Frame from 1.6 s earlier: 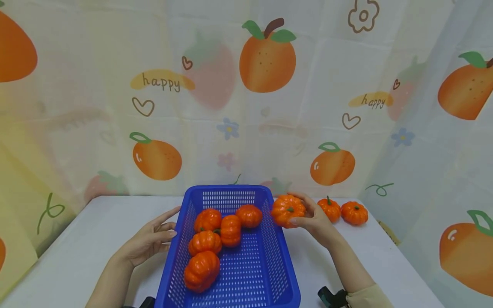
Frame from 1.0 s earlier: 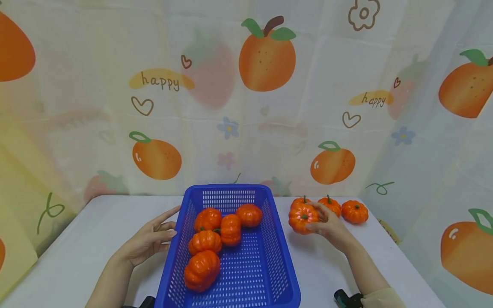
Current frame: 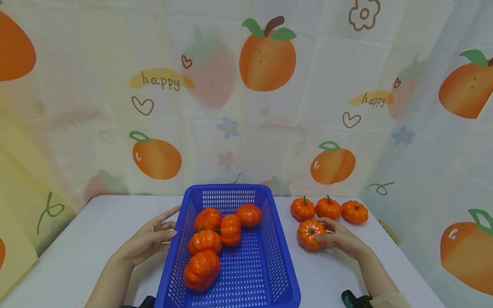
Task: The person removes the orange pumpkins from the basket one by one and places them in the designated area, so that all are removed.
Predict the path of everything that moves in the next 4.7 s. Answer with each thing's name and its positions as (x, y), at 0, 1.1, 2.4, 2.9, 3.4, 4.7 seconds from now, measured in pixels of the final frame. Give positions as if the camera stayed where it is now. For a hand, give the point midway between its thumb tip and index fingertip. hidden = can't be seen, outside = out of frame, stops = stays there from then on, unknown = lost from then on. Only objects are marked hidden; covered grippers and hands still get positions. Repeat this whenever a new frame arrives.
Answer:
right hand: (308, 227) (312, 226) (316, 216) (310, 205) (289, 205) (214, 247)

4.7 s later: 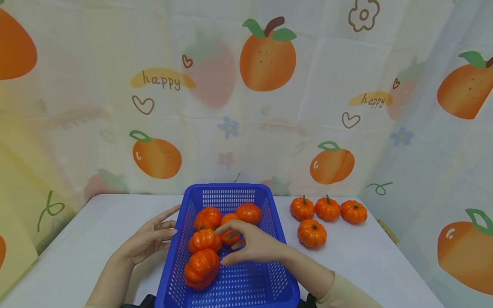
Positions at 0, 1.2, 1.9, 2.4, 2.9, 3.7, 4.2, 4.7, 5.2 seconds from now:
small orange pumpkin: (202, 269) (206, 277) (214, 278) (212, 264) (237, 231) (306, 209) (332, 209) (344, 219) (345, 224)
right hand: (214, 246) (204, 273) (208, 280) (206, 264) (232, 231) (301, 209) (329, 206) (338, 217) (343, 225)

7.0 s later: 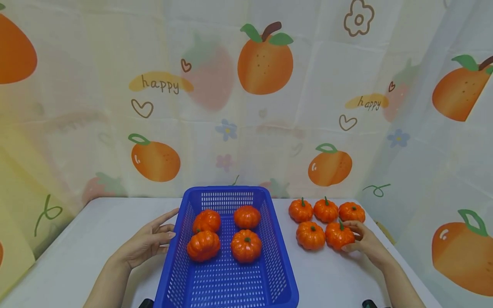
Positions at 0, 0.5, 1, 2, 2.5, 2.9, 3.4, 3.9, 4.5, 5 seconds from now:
small orange pumpkin: (246, 246) (246, 246) (246, 246) (246, 246) (246, 246) (244, 245) (238, 253) (235, 257) (236, 263) (235, 255)
right hand: (337, 235) (340, 220) (333, 208) (264, 220) (236, 232) (230, 241) (230, 251) (229, 258) (230, 261) (230, 253)

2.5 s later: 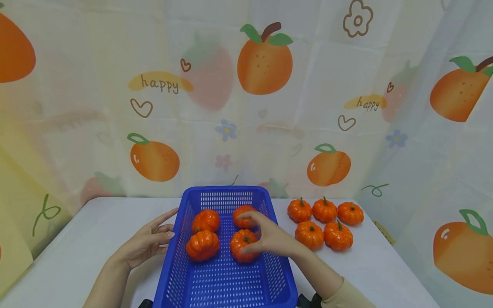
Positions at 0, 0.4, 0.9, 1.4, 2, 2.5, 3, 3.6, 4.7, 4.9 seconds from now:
small orange pumpkin: (244, 246) (244, 245) (237, 252) (234, 257) (235, 263) (234, 255) (239, 237) (261, 219) (333, 203) (343, 204)
right hand: (235, 232) (229, 241) (229, 251) (228, 258) (229, 261) (229, 253) (233, 234) (258, 215) (331, 199) (340, 200)

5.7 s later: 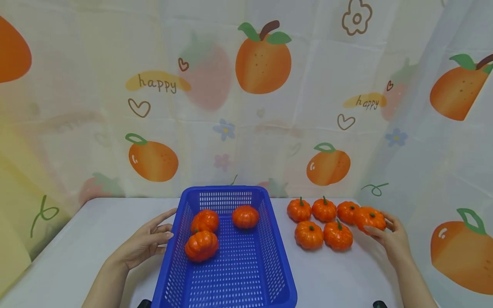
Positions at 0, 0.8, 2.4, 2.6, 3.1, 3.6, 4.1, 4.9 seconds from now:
small orange pumpkin: (370, 221) (371, 234) stops
right hand: (367, 218) (368, 230) (370, 226) (378, 221) (372, 208) (343, 201) (300, 200) (237, 215)

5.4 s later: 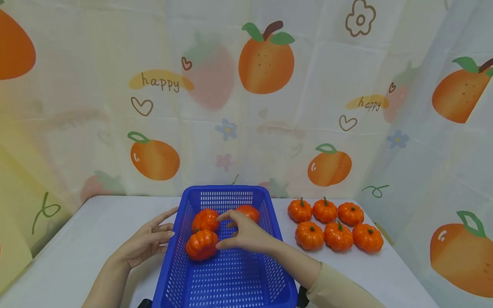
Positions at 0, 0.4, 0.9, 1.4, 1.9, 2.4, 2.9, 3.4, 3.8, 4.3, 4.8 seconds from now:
small orange pumpkin: (202, 245) (202, 245) (202, 253) (207, 273) (214, 284) (218, 264) (230, 244) (258, 227) (277, 228) (299, 231) (315, 250)
right hand: (213, 231) (208, 233) (202, 250) (206, 270) (210, 280) (211, 263) (228, 240) (255, 223) (276, 223) (298, 227) (312, 245)

